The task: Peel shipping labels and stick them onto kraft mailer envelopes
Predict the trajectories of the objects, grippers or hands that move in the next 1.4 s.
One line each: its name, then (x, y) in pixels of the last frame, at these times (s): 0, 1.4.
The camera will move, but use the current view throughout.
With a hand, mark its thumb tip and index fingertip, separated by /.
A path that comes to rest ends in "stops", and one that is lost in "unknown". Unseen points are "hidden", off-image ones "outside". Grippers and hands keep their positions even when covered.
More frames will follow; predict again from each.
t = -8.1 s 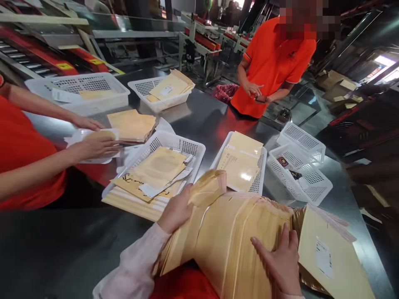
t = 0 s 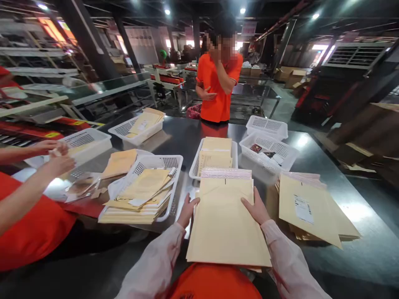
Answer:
large stack of plain kraft mailers: (226, 220) (231, 233)
left hand: (200, 194)/(197, 191) (245, 232)/(248, 211)

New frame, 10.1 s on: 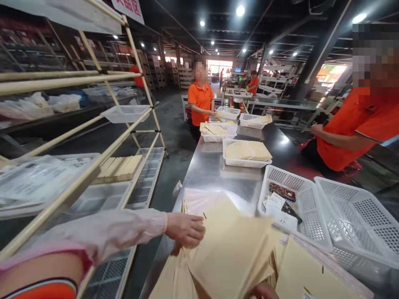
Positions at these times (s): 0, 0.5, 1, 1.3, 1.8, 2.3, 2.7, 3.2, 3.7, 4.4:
large stack of plain kraft mailers: (218, 245) (223, 256) (206, 268) outside outside (198, 284) (181, 293) (179, 292) (178, 298) outside
pile of kraft mailers with shipping label on top: (312, 276) (312, 276) (312, 276) (312, 276) (312, 276) (312, 276) (312, 276) (312, 276) outside outside
left hand: (195, 243)/(200, 244) (196, 247)/(201, 253) (185, 221)/(189, 217) (178, 298)/(176, 250) outside/(193, 275) (179, 280)/(167, 250) (166, 290)/(163, 253) (165, 293)/(163, 254) (162, 290)/(163, 254) (164, 292)/(167, 253)

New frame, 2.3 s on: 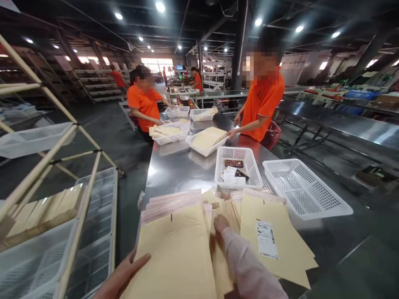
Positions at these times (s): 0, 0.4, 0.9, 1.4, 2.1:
large stack of plain kraft mailers: (173, 251) (159, 264) (156, 264) (157, 269) (156, 275)
pile of kraft mailers with shipping label on top: (269, 237) (269, 237) (269, 237) (276, 239) (284, 242)
left hand: (151, 253)/(139, 245) (139, 265)/(135, 249) stops

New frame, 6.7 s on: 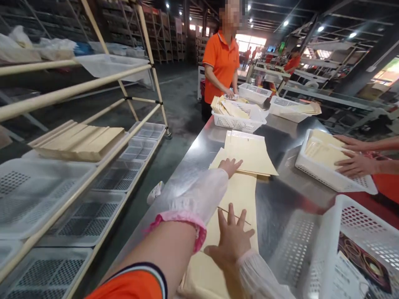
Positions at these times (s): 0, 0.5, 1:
large stack of plain kraft mailers: (232, 208) (218, 228) (224, 237)
left hand: (233, 168)/(242, 161) (208, 189)/(192, 189) (212, 215)/(216, 201)

